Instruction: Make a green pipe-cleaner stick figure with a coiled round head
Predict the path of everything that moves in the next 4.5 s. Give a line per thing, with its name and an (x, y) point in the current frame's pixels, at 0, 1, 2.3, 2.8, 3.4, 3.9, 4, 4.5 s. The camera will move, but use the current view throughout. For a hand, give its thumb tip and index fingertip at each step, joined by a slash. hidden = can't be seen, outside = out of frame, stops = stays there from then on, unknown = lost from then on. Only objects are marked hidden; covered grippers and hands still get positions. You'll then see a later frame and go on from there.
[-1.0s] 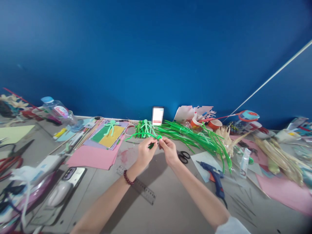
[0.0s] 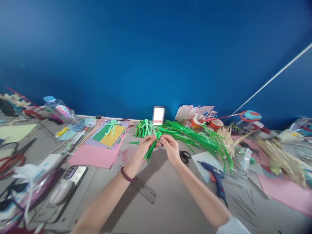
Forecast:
left hand: (157, 136)/(158, 139) (159, 137)/(160, 141) (161, 140)/(159, 141) (159, 139)/(159, 143) (160, 140)/(159, 145) (159, 139)/(157, 147) stops

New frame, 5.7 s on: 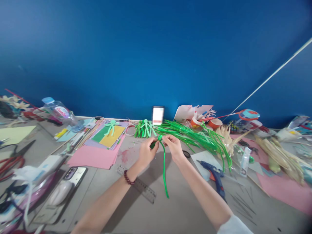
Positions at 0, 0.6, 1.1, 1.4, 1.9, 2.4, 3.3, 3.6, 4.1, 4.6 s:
green pipe-cleaner figure with long tail: (159, 140) (159, 140) (160, 141) (159, 140) (159, 140) (159, 141) (160, 145) stops
right hand: (162, 137)/(164, 140) (164, 138)/(161, 137) (165, 138)/(162, 140) (165, 137)/(162, 137) (162, 138)/(162, 138) (161, 141)/(161, 141) (161, 142)/(161, 144) (161, 143)/(161, 145) (160, 144)/(161, 145) (160, 141)/(160, 143)

